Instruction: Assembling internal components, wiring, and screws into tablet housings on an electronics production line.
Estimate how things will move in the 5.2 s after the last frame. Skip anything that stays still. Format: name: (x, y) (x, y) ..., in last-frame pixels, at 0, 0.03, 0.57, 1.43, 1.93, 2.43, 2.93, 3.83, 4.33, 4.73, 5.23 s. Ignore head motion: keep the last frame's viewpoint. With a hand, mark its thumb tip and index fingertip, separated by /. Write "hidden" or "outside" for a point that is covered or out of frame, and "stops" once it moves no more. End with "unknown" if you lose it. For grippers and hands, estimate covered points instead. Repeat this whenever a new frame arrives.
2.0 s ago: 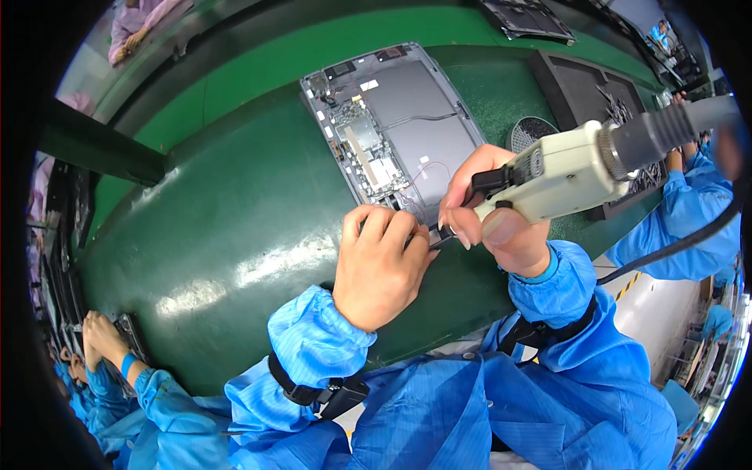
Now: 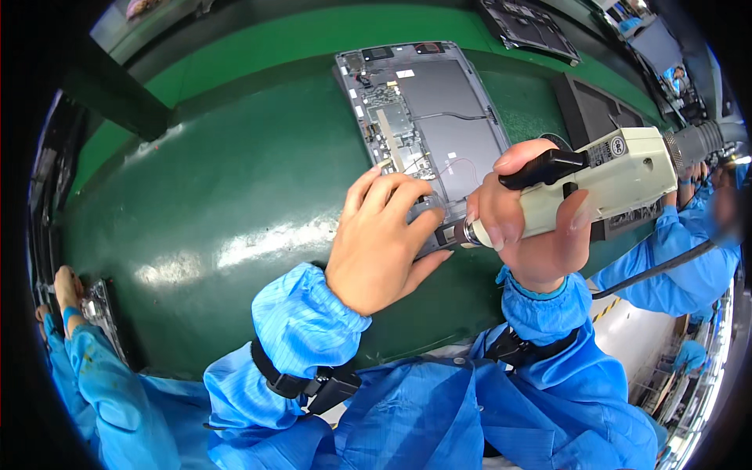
cream electric screwdriver: (593, 182) (588, 183) (567, 212) (629, 180) (626, 191) stops
gray tablet housing with circuit board: (423, 127) (423, 127) (423, 127) (423, 127) (430, 142) (428, 137) (328, 8) outside stops
gray tablet housing with circuit board: (529, 27) (529, 27) (529, 27) (529, 27) (529, 27) (529, 27) (529, 27) (511, 24) (486, 20) (479, 26) (462, 20)
left hand: (431, 256)/(434, 219) (431, 256)/(434, 220) (434, 255)/(431, 223) (427, 255)/(450, 228) (390, 217)/(368, 220) (391, 213)/(361, 198) (344, 157)/(336, 157) (431, 32)/(398, 48) (413, 24)/(390, 33) (418, 23)/(378, 23) (405, 21)/(382, 31)
right hand: (582, 212)/(495, 157) (579, 210)/(493, 158) (510, 240)/(476, 203) (597, 180)/(587, 165) (509, 248)/(529, 208) (500, 204)/(494, 191) (396, 19)/(382, 26) (383, 187)/(389, 183) (400, 160)/(398, 159) (390, 168)/(391, 167) (396, 161)/(389, 158)

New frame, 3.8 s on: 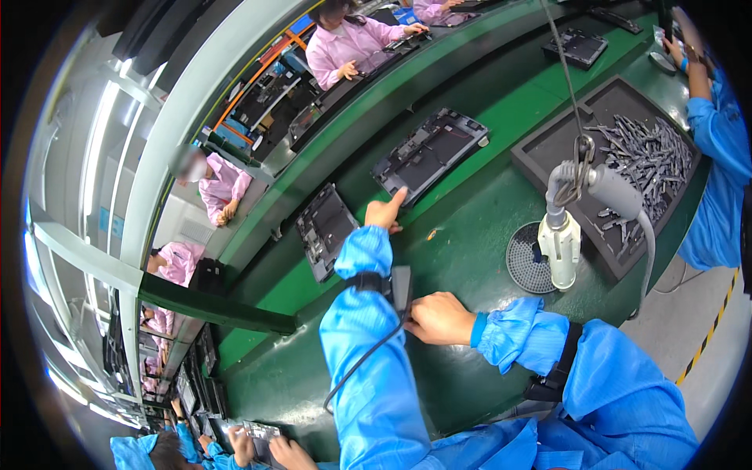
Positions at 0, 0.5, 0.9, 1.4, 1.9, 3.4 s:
gray tablet housing with circuit board: (431, 155) (425, 157) (430, 159) (419, 162) (420, 209) (421, 306)
left hand: (406, 191)/(398, 214) (397, 189)/(389, 205) (400, 185)/(380, 200) (393, 187)/(386, 204) (404, 242)/(411, 249) (417, 356)/(413, 357)
right hand: (411, 327)/(419, 321) (414, 307)/(418, 305) (415, 313)/(420, 309) (413, 308)/(413, 306) (438, 235)/(447, 227) (458, 325)/(457, 311)

